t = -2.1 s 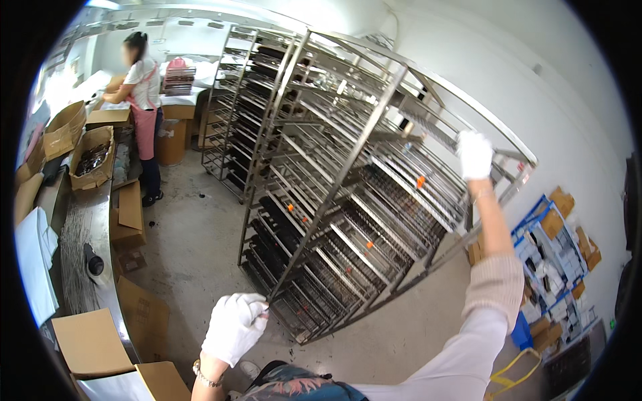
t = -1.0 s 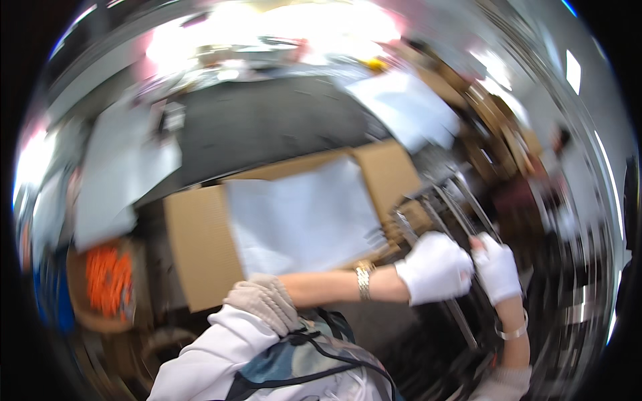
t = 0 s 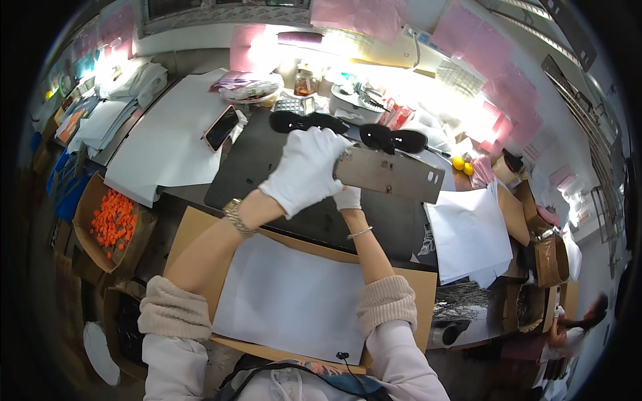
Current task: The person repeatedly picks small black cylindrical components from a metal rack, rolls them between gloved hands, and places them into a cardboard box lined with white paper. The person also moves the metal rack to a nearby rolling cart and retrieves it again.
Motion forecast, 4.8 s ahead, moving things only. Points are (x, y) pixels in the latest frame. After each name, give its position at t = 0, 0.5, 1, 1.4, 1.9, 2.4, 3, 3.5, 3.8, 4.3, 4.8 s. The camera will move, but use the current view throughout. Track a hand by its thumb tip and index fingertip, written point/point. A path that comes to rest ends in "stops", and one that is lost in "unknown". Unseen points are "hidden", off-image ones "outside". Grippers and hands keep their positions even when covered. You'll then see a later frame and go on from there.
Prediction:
metal lens rack: (366, 160) (333, 192) (332, 196) (328, 187) (327, 195) (328, 189) (330, 201) stops
stack of black lenses: (408, 140) (372, 190) (365, 198) (362, 200) (357, 209) (340, 230) (311, 282) (307, 303) (293, 311) (272, 339) (270, 345)
stack of black lenses: (326, 122) (316, 168) (316, 174) (311, 166) (311, 167) (310, 170) stops
stack of black lenses: (376, 135) (351, 183) (347, 186) (342, 181) (339, 181) (341, 180) (340, 191) stops
stack of black lenses: (286, 121) (294, 159) (293, 168) (290, 157) (289, 160) (286, 162) stops
left hand: (337, 183)/(342, 149) (313, 231)/(318, 225) (346, 251)/(326, 248) (342, 242)/(323, 234) (337, 244)/(319, 234) (342, 239)/(321, 228) (325, 288)/(319, 243) (295, 302)/(294, 291) (302, 319)/(302, 300) (268, 313)/(271, 312) (270, 337)/(271, 333)
right hand: (328, 174)/(333, 165) (381, 242)/(389, 227) (392, 145)/(396, 141) (379, 123)/(372, 134) (368, 148)/(372, 154) (339, 222)/(340, 228) (316, 281)/(323, 270) (303, 293)/(304, 288) (308, 305)/(296, 296) (274, 345)/(273, 329) (289, 349)/(289, 349)

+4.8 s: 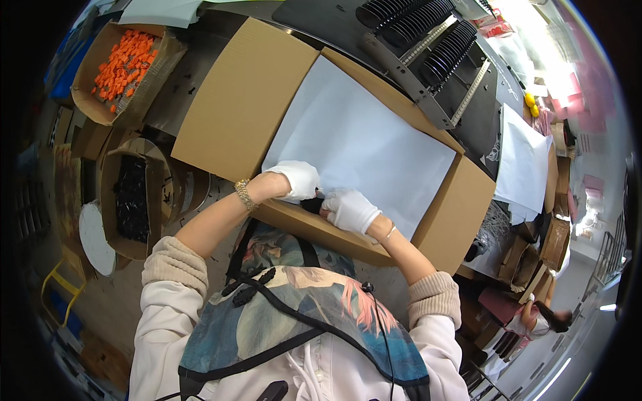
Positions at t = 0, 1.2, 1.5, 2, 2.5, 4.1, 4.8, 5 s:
stack of black lenses: (416, 22) (416, 22) (416, 22) (416, 22) (420, 18) (402, 40) (381, 42) (381, 44)
stack of black lenses: (447, 53) (447, 53) (447, 53) (447, 53) (439, 53) (457, 43) stops
stack of black lenses: (384, 9) (384, 9) (384, 9) (384, 9) outside stops
left hand: (312, 194)/(311, 190) (101, 279)/(102, 265) (90, 258)/(91, 257) (400, 102)/(394, 105) (362, 52)/(358, 40) (393, 47)/(382, 43) (388, 43)/(382, 47) (387, 44)/(383, 45)
right hand: (331, 213)/(329, 213) (92, 253)/(95, 257) (86, 211)/(93, 204) (417, 108)/(409, 106) (472, 92)/(488, 86) (414, 7)/(412, 13) (377, 36)/(392, 31) (377, 36)/(383, 31)

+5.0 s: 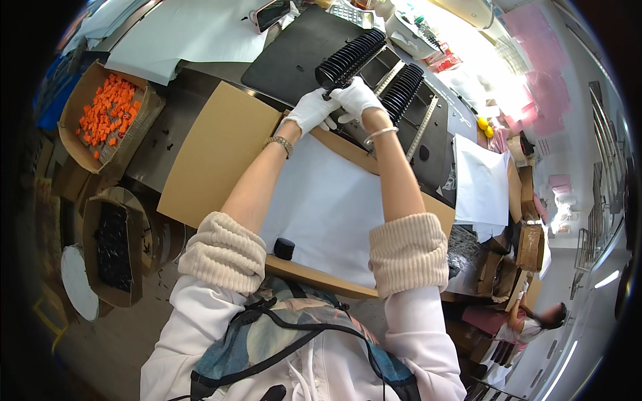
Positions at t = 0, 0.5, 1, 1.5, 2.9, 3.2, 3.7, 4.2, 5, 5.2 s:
metal lens rack: (383, 102) (383, 99) (380, 103) (380, 103) (380, 103) (380, 103) (369, 103) (372, 113) (388, 106) (386, 105)
stack of black lenses: (336, 100) (359, 95) (327, 225) (325, 226) (289, 238) stops
stack of black lenses: (402, 91) (407, 86) (397, 99) (397, 99) (397, 99) (397, 99) (401, 100) (373, 105) (375, 114) (364, 126)
stack of black lenses: (350, 56) (348, 59) (346, 58) (346, 58) (346, 58) (346, 58) (333, 59) (339, 53) (356, 58) (352, 59)
left hand: (341, 101)/(338, 100) (332, 93)/(329, 89) (322, 220)/(339, 205) (327, 241)/(338, 216) (297, 216)/(295, 214) (322, 105)/(328, 102) (404, 86)/(408, 76) (433, 66)/(425, 64) (400, 114)/(385, 112) (388, 120)/(380, 117)
right hand: (332, 94)/(338, 88) (353, 82)/(352, 86) (325, 218)/(316, 206) (341, 218)/(325, 211) (324, 162)/(319, 150) (411, 120)/(426, 111) (397, 146)/(398, 146) (392, 148)/(396, 146) (366, 142)/(377, 148) (363, 139)/(373, 145)

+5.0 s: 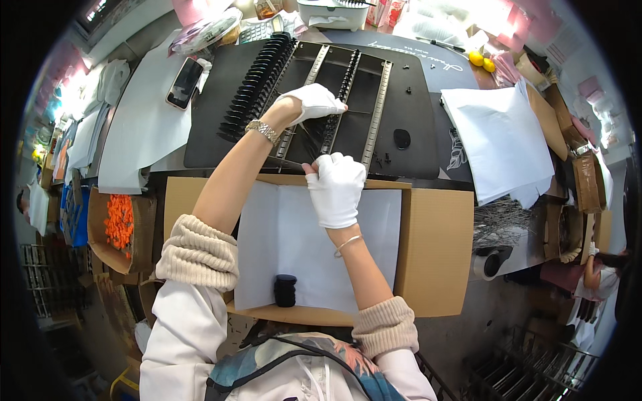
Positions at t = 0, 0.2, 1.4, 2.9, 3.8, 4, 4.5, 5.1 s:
metal lens rack: (326, 110) (324, 110) (314, 117) stops
stack of black lenses: (315, 128) (307, 149) (311, 216) (346, 203) (355, 197) stops
stack of black lenses: (257, 85) (255, 89) (237, 101) stops
left hand: (343, 111)/(331, 116) (331, 127)/(325, 126) (318, 201)/(316, 192) (338, 215)/(332, 197) (355, 211)/(339, 193) (354, 208)/(342, 193) (346, 209)/(339, 197) (353, 208)/(342, 193)
right hand: (311, 169)/(323, 170) (308, 165)/(321, 167) (399, 139)/(411, 134) (348, 212)/(353, 192) (363, 167)/(367, 165) (362, 197)/(364, 193) (357, 204)/(359, 201) (382, 196)/(385, 193)

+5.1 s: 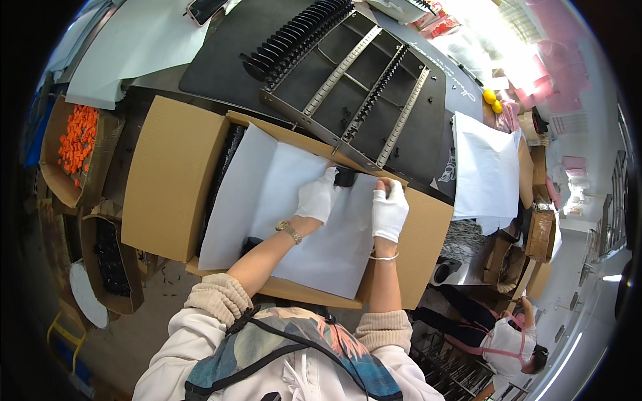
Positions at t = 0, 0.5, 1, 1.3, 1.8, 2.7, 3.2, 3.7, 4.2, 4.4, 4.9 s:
metal lens rack: (348, 85) (348, 85) (348, 85) (373, 83) (378, 78) (378, 79) (383, 81) (377, 84) stops
stack of black lenses: (296, 38) (296, 38) (296, 38) (316, 41) (321, 40) (310, 57) (305, 75) (302, 95) (307, 90) (290, 108) (279, 181)
left hand: (338, 185)/(331, 167) (335, 187)/(334, 169) (323, 180)/(318, 164) (273, 119)/(270, 93) (334, 27)/(326, 13) (356, 8)/(342, 12) (336, 50)/(318, 50) (327, 79)/(313, 86) (320, 101)/(318, 89) (307, 112)/(287, 69) (85, 234)/(88, 211)
right hand: (376, 185)/(379, 182) (345, 190)/(352, 176) (399, 157)/(408, 152) (415, 120)/(410, 123) (355, 86)/(362, 91) (354, 89)/(361, 94) (346, 76)/(362, 78) (295, 102)/(317, 99) (333, 85)/(329, 89) (285, 88)/(308, 93) (65, 256)/(50, 237)

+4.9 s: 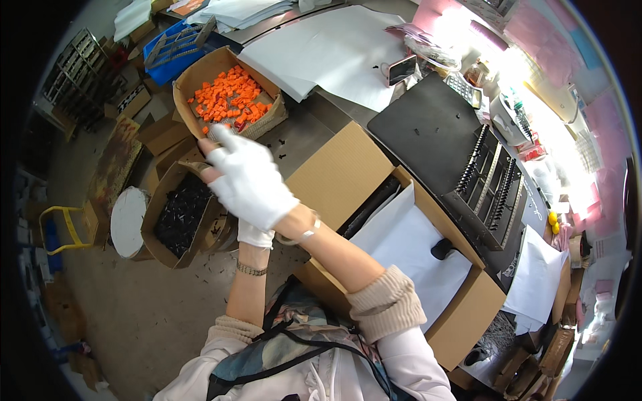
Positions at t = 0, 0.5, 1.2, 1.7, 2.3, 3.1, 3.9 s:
metal lens rack: (490, 188) (490, 188) (490, 188) (490, 188) (489, 185) (459, 95) (130, 195)
stack of black lenses: (431, 224) (406, 268) (437, 258) stops
left hand: (241, 173)/(261, 159) (411, 265)/(415, 255) (431, 253)/(432, 241) (425, 263)/(432, 246) (393, 202)/(394, 197) (431, 94)/(446, 109) (141, 211)/(137, 210)
right hand: (224, 170)/(221, 143) (409, 274)/(398, 263) (436, 272)/(448, 262) (376, 323)/(383, 328) (499, 168)/(496, 172) (457, 147)/(451, 150) (208, 131)/(214, 135)

